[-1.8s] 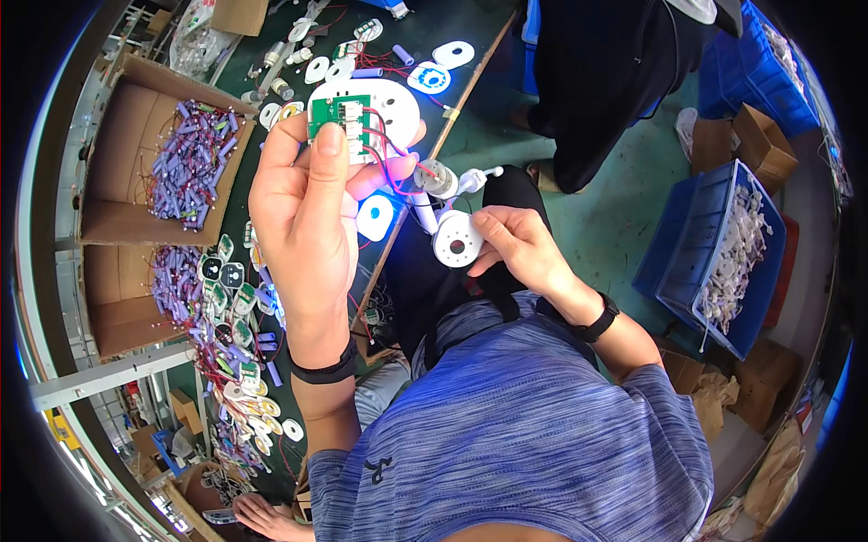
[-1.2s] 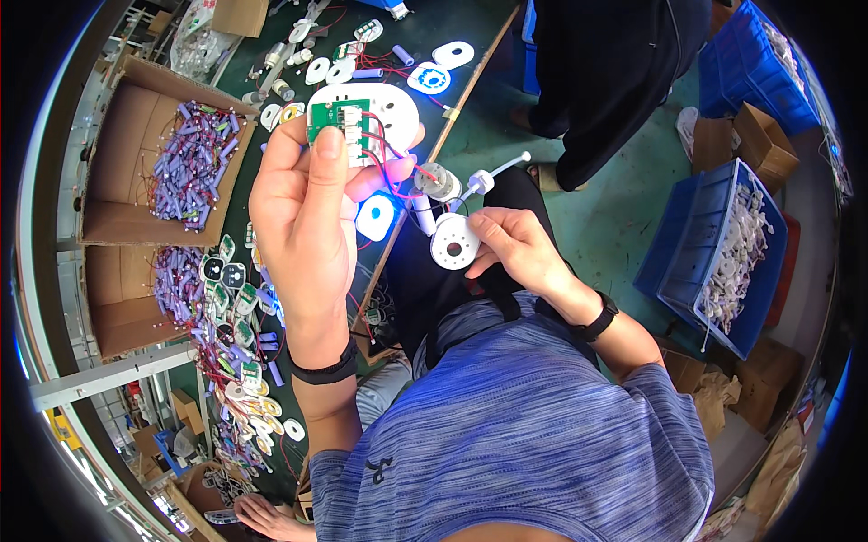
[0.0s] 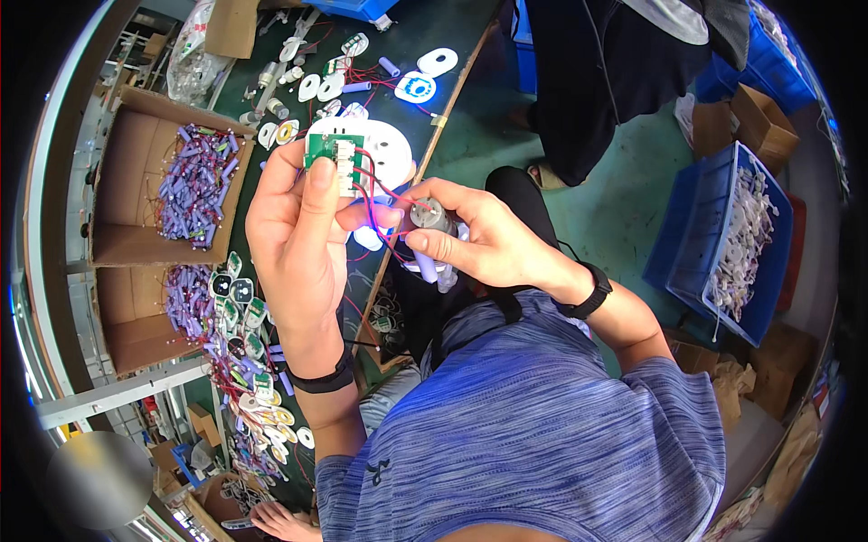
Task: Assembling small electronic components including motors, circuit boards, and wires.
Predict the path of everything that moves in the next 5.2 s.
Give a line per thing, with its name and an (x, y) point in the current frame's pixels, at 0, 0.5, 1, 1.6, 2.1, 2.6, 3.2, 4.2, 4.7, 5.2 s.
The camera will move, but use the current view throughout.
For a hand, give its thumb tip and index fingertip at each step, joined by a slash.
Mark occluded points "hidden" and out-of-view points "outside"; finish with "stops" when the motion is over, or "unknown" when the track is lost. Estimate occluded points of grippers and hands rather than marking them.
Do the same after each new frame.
wired control panel assembly with pump, battery and tube: (357, 160) (339, 153) (243, 339) (247, 425) (266, 477) (280, 487) (282, 480) (277, 493) (296, 488) (300, 488)
left hand: (310, 165)/(334, 137) (304, 151)/(331, 132) (243, 321)/(256, 298) (248, 412)/(252, 395) (272, 470)/(271, 459) (283, 481)/(281, 470) (285, 472)/(287, 460) (291, 478)/(281, 478) (328, 466)/(315, 472) (331, 464)/(321, 469)
right hand: (413, 242)/(405, 214) (402, 248)/(390, 232) (357, 361)/(348, 352) (331, 403)/(310, 369) (317, 458)/(308, 439) (318, 444)/(320, 438) (321, 435)/(319, 431) (288, 450)/(292, 445) (290, 437)/(291, 433) (292, 442)/(294, 437)

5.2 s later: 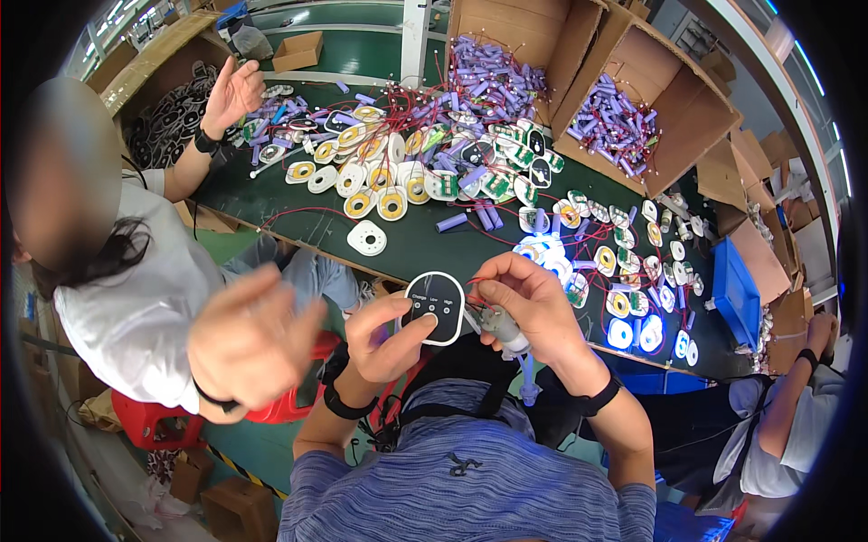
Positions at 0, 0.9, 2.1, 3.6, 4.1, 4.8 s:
wired control panel assembly with pump, battery and tube: (434, 309) (399, 253) (390, 150) stops
white circuit board panel with blue LED ring and battery: hidden hidden hidden (765, 245) (779, 337) (691, 389)
left hand: (415, 320)/(429, 318) (345, 304)/(345, 287) (524, 365)/(526, 362) (577, 343)/(592, 305) (663, 397)/(672, 374) (693, 387)/(699, 363)
right hand: (483, 284)/(479, 282) (415, 271)/(403, 270) (557, 267)/(546, 260) (765, 257)/(758, 239) (776, 350)/(772, 342) (676, 414)/(699, 408)

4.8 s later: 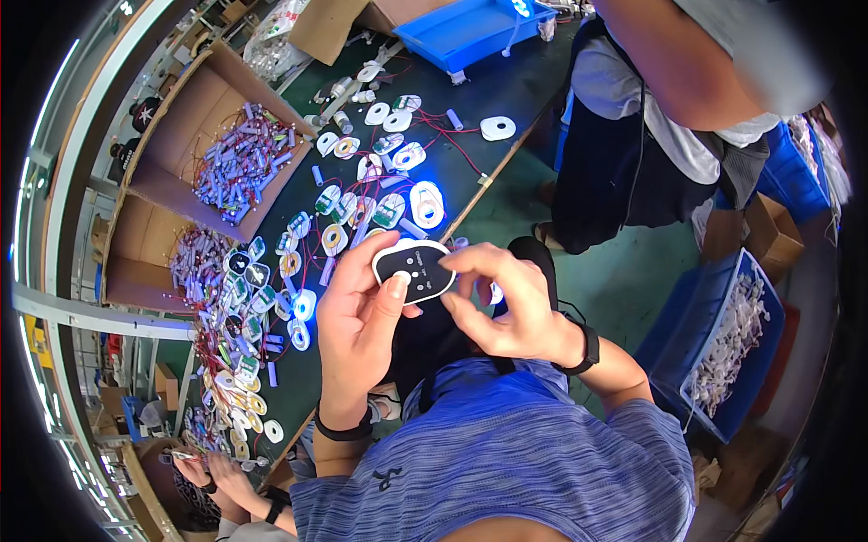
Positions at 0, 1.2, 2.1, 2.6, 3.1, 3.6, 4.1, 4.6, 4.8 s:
white circuit board panel with blue LED ring and battery: (414, 271) (335, 288) (331, 308) (357, 308) (344, 300) (357, 326) (352, 328) (364, 336) (361, 332)
small grey and white pump motor: hidden hidden (332, 91) (332, 91) (341, 88) (284, 64) (328, 290) (337, 299) (348, 304)
left hand: (402, 276)/(392, 235) (332, 299)/(325, 284) (317, 308)/(336, 299) (352, 305)/(363, 306) (342, 294)/(353, 295) (359, 313)/(374, 300) (308, 307)/(368, 291) (326, 306)/(363, 295) (323, 311)/(357, 297)
right hand: (456, 291)/(453, 262) (439, 276)/(416, 275) (367, 193)/(350, 191) (347, 76)/(342, 77) (350, 85)/(342, 81) (299, 48)/(299, 48) (332, 311)/(311, 274) (327, 318)/(317, 283) (321, 242)/(317, 224)

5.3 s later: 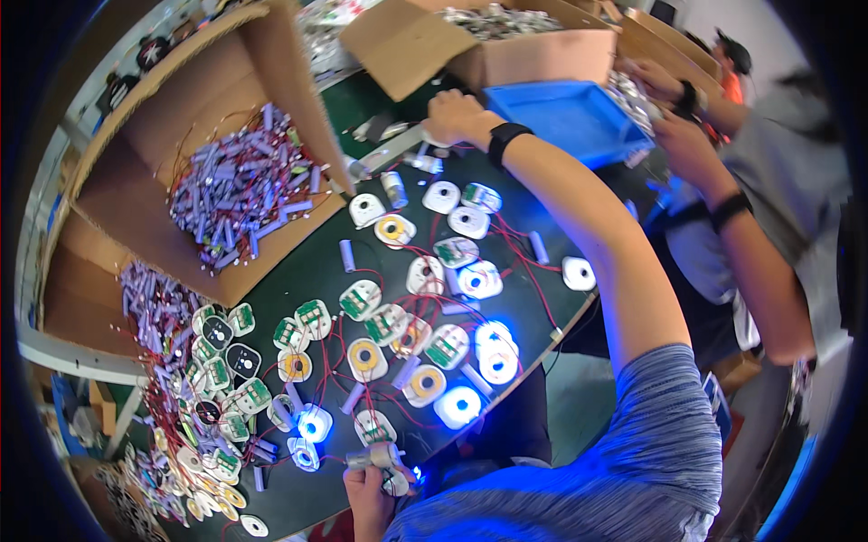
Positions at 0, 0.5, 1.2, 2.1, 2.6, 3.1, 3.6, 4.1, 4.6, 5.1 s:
white circuit board panel with blue LED ring and battery: (395, 481) hidden hidden (416, 469) (400, 519) (394, 528) (422, 536) (421, 537) outside outside
small grey and white pump motor: (373, 458) (396, 473) (404, 466) (413, 445) (394, 494) (377, 489) (407, 500) (406, 501) (416, 512) (423, 513)
clear tube with white plastic fitting: hidden hidden hidden (527, 480) outside (485, 504) (505, 475) (499, 476) (501, 481) (510, 485)
left hand: (364, 460)/(382, 450) (425, 447)/(417, 432) (411, 466)/(389, 437) (422, 458)/(415, 429) (403, 506)/(401, 481) (362, 506)/(398, 493) (397, 514)/(431, 500) (392, 515)/(429, 500) (418, 527)/(438, 509) (430, 530)/(445, 515)
right hand: (427, 127)/(440, 110) (413, 79)/(411, 66) (396, 90)/(393, 84) (544, 474)/(514, 486) outside (488, 512)/(468, 479) (462, 514)/(463, 501) (460, 515)/(463, 504) (467, 521)/(472, 514) (475, 523)/(480, 516)

